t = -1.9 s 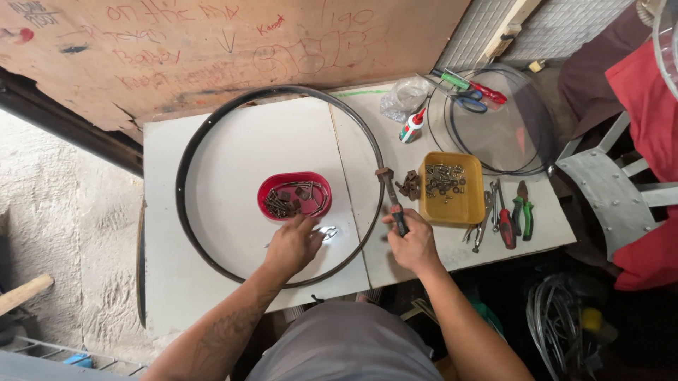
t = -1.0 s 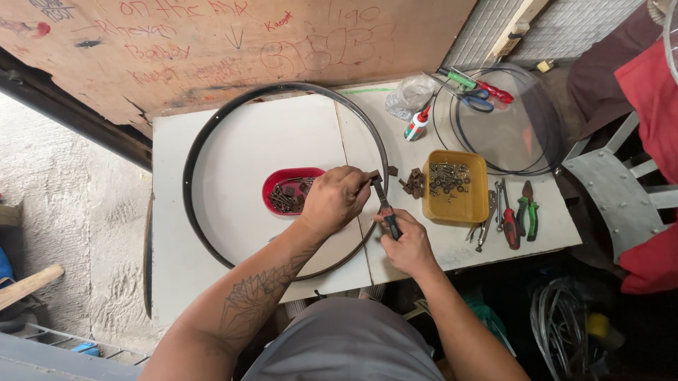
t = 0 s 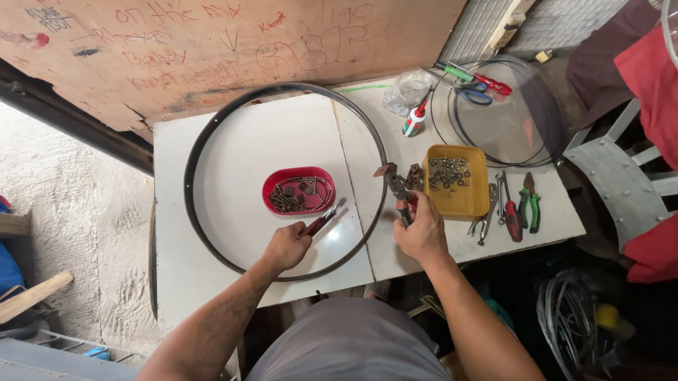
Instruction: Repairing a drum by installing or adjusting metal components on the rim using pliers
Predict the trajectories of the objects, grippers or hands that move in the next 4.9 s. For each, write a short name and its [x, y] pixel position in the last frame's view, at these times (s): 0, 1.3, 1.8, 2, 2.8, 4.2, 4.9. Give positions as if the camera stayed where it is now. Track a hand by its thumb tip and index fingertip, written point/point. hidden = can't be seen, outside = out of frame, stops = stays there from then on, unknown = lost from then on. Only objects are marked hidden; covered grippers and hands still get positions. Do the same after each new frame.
dark pliers with red and black handles: [404, 199] [405, 194] [407, 198] [406, 198] [401, 202] [408, 211] [409, 218]
silver pliers with maroon handles: [316, 224] [349, 220] [354, 222] [351, 223] [352, 233] [310, 232] [293, 228]
small rusty metal clip: [385, 169] [378, 174] [380, 179] [379, 179] [375, 182] [413, 172] hidden
left hand: [308, 238]/[305, 239] [329, 261]/[353, 247] [335, 254]/[348, 255] [335, 248]/[345, 256] [345, 231]/[340, 258] [301, 254]/[297, 246] [299, 204]/[293, 204]
right hand: [401, 220]/[408, 194] [410, 210]/[415, 191] [414, 210]/[417, 191] [412, 210]/[415, 191] [408, 213]/[409, 196] [408, 230]/[398, 211] [414, 239]/[399, 220]

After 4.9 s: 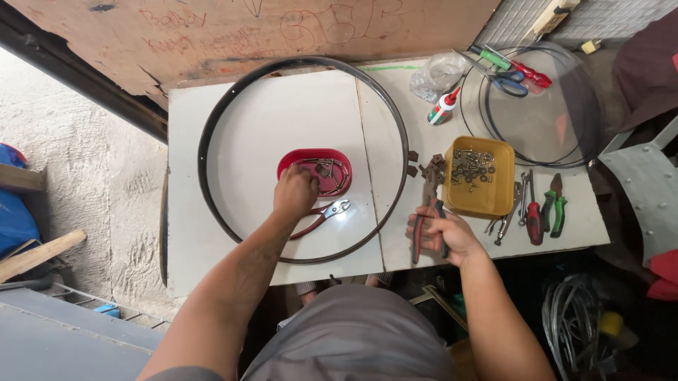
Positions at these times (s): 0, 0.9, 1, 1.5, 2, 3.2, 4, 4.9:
dark pliers with red and black handles: [429, 208] [382, 195] [380, 194] [382, 197] [383, 197] [385, 197] [414, 190] [432, 188]
silver pliers with maroon handles: [318, 217] [318, 217] [318, 217] [318, 217] [318, 217] [318, 217] [327, 213] [382, 220]
small rusty metal clip: hidden [348, 166] [346, 165] [355, 171] [355, 172] [356, 172] [389, 164] [401, 173]
left hand: [315, 184]/[308, 184] [340, 171]/[341, 167] [337, 170]/[338, 166] [349, 178]/[350, 175] [348, 180]/[348, 177] [351, 178]/[350, 176] [324, 226]/[314, 229] [339, 259]/[364, 254]
right hand: [431, 232]/[418, 210] [392, 229]/[384, 204] [391, 228]/[383, 203] [393, 228]/[385, 204] [394, 228]/[386, 206] [394, 227]/[390, 213] [416, 214]/[425, 186] [449, 198]/[446, 178]

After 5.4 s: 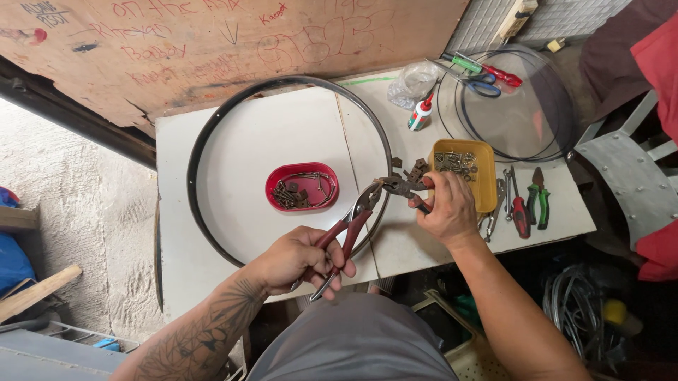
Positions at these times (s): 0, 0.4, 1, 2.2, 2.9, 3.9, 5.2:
dark pliers with red and black handles: [411, 193] [411, 194] [409, 197] [405, 196] [417, 186] [417, 204] [378, 209]
silver pliers with maroon handles: [351, 225] [348, 227] [345, 232] [352, 222] [312, 220] stops
small rusty metal clip: [379, 181] [378, 184] [376, 186] [374, 178] [386, 168] [420, 165] hidden
left hand: [327, 269]/[343, 266] [325, 273]/[342, 267] [324, 270]/[334, 266] [341, 264]/[344, 260] [294, 255]/[309, 248] [299, 245]/[304, 234] [324, 191]/[326, 178]
right hand: [432, 198]/[424, 179] [430, 201]/[423, 181] [430, 203]/[421, 185] [408, 200]/[414, 190] [421, 198]/[432, 183] [416, 216]/[406, 200] [389, 243]/[375, 221]

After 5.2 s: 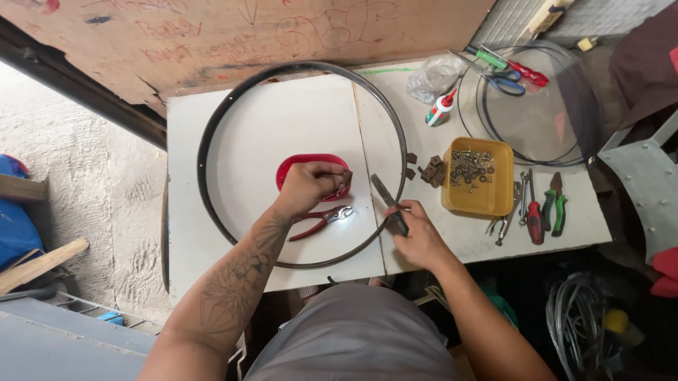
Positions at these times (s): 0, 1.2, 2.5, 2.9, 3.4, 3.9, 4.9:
dark pliers with red and black handles: [391, 205] [393, 196] [383, 197] [383, 196] [394, 191] [410, 188] [415, 186]
silver pliers with maroon handles: [320, 219] [320, 219] [320, 219] [320, 219] [320, 219] [323, 217] [361, 217]
small rusty metal clip: [345, 177] [361, 173] [363, 163] [366, 160] [376, 156] [399, 153] [383, 164]
left hand: [339, 184]/[341, 171] [346, 187]/[354, 173] [356, 165]/[360, 162] [367, 165]/[364, 163] [334, 212]/[327, 204] [316, 227]/[307, 227] [331, 252]/[352, 247]
right hand: [400, 240]/[386, 217] [399, 225]/[393, 197] [389, 221]/[380, 215] [389, 223]/[377, 214] [395, 216]/[403, 195] [406, 212]/[410, 192] [426, 204]/[428, 179]

